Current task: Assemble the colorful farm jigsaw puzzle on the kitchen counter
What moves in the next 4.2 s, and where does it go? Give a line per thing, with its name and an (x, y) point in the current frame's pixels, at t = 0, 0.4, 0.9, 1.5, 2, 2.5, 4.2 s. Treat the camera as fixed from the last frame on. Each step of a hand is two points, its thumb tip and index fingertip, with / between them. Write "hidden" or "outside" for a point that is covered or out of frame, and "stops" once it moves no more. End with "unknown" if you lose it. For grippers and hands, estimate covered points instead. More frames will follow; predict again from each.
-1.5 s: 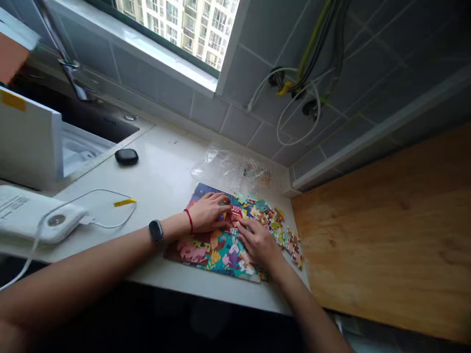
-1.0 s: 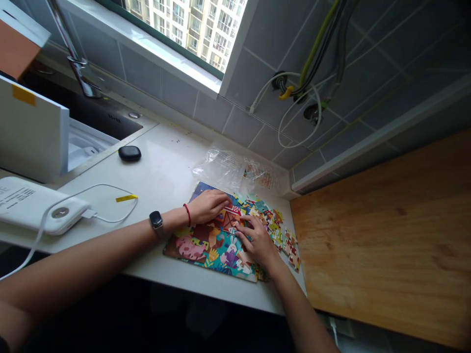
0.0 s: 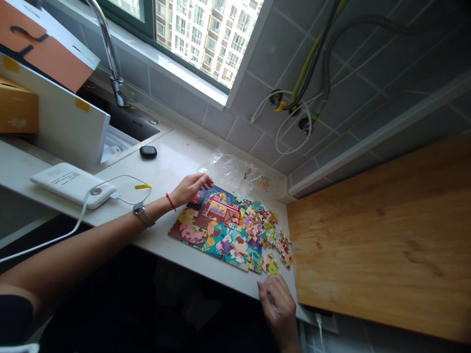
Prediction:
left hand: (210, 177)/(211, 187) (176, 239)/(183, 237) (237, 264)/(240, 263) (265, 266)/(265, 267) (272, 220)/(278, 214) (268, 222)/(273, 218) unknown
right hand: (261, 284)/(262, 298) (274, 281)/(272, 296) (277, 272)/(272, 276) (282, 268)/(274, 274) (291, 266)/(283, 275) stops

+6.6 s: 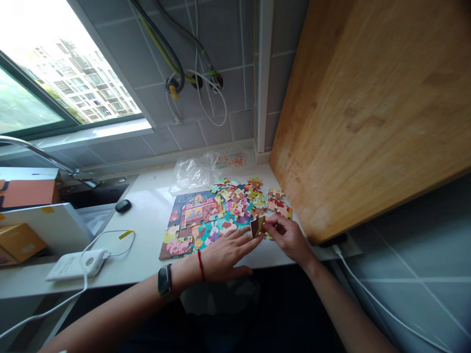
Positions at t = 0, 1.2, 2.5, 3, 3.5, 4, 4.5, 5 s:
brown and olive puzzle piece: (258, 227) (271, 208) (273, 202) (277, 202) stops
pale mint and red puzzle piece: hidden hidden hidden hidden hidden (256, 190) (231, 189) (209, 209)
left hand: (251, 274)/(266, 238) (218, 239)/(223, 207) (260, 211)/(265, 199) (261, 199)/(262, 194) (259, 201)/(261, 192) (256, 200)/(263, 186) (228, 195)/(233, 182) (205, 217)/(206, 208)
right hand: (263, 224)/(262, 227) (275, 213)/(276, 212) (276, 215)/(272, 213) (274, 216)/(269, 215) (272, 217)/(266, 216) (270, 218)/(264, 218) (270, 218)/(265, 219) (264, 223)/(259, 220)

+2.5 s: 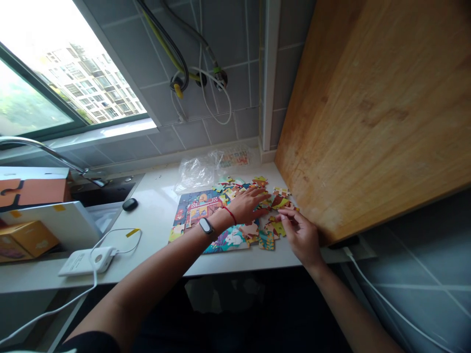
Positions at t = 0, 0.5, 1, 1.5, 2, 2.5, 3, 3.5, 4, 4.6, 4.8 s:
pale mint and red puzzle piece: hidden hidden hidden (261, 189) (236, 188) (214, 209) (210, 215) (198, 210) (148, 222) (157, 227) (158, 223)
left hand: (266, 211)/(271, 198) (267, 198)/(268, 193) (265, 200)/(266, 191) (261, 199)/(268, 185) (233, 194)/(238, 181) (210, 216)/(211, 207) (207, 221)/(209, 212) (195, 214)/(195, 204) (142, 227)/(145, 220) (145, 233)/(153, 225) (148, 229)/(153, 222)
right hand: (283, 215)/(278, 213) (281, 216)/(276, 215) (279, 217)/(272, 216) (277, 218)/(271, 218) (276, 218)/(271, 218) (270, 223)/(265, 219) (226, 239)/(216, 226) (224, 220)/(213, 214) (219, 218)/(212, 214) stops

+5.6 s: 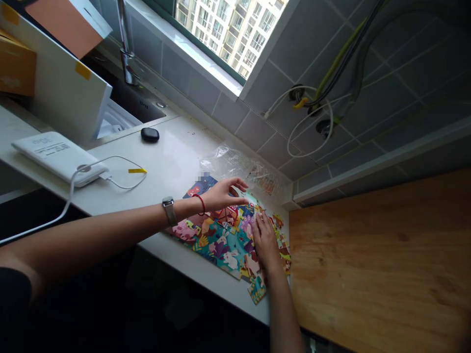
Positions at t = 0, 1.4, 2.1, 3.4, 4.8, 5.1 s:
pale mint and red puzzle piece: (249, 199) (260, 216) stops
left hand: (248, 204)/(246, 191) (257, 218)/(258, 218) (262, 212)/(262, 214) (255, 195)/(260, 198) (255, 199)/(261, 203) (255, 199)/(261, 203)
right hand: (253, 224)/(255, 213) (265, 221)/(262, 214) (286, 220)/(278, 219) (301, 257)/(306, 266) (296, 255)/(290, 246) (277, 258)/(278, 246)

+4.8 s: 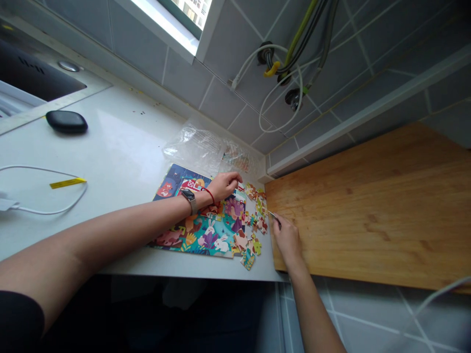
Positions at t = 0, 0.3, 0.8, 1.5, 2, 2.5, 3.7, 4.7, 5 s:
yellow-green patterned puzzle piece: hidden hidden hidden hidden (257, 193) (259, 190) (259, 191) (243, 209) (244, 205)
left hand: (235, 182)/(241, 184) (234, 182)/(241, 184) (234, 182)/(240, 184) (234, 181)/(240, 184) (235, 181)/(240, 184) (235, 181)/(240, 184) (236, 184)/(242, 187) (238, 191)/(243, 193) (236, 193)/(243, 196)
right hand: (275, 221)/(269, 215) (260, 227)/(260, 217) (269, 223)/(264, 217) (263, 213)/(263, 208) (254, 195)/(255, 188) (258, 192)/(258, 190) (259, 196)/(264, 196) (244, 208)/(248, 206) (243, 206)/(245, 205)

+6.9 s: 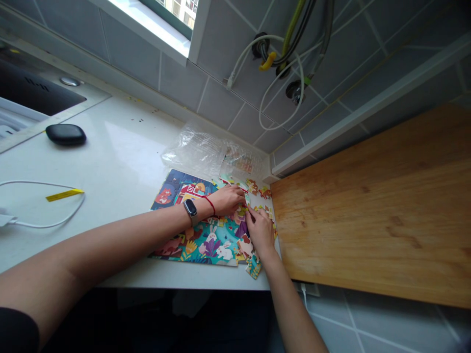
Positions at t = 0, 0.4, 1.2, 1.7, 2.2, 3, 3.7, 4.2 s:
brown and white cow puzzle piece: (245, 248) (245, 248) (245, 248) (245, 248) (245, 248) (245, 249) (256, 232) (259, 234)
left hand: (238, 205)/(244, 206) (239, 205)/(241, 208) (237, 204)/(242, 207) (236, 202)/(242, 206) (230, 196)/(245, 197) (238, 199)/(245, 198) (250, 214)/(254, 212) (215, 292)/(229, 290)
right hand: (248, 212)/(246, 207) (239, 223)/(236, 211) (261, 244)/(254, 237) (258, 247)/(255, 239) (263, 243)/(260, 237) (248, 253)/(251, 234) (262, 239)/(258, 234) (268, 238)/(264, 235)

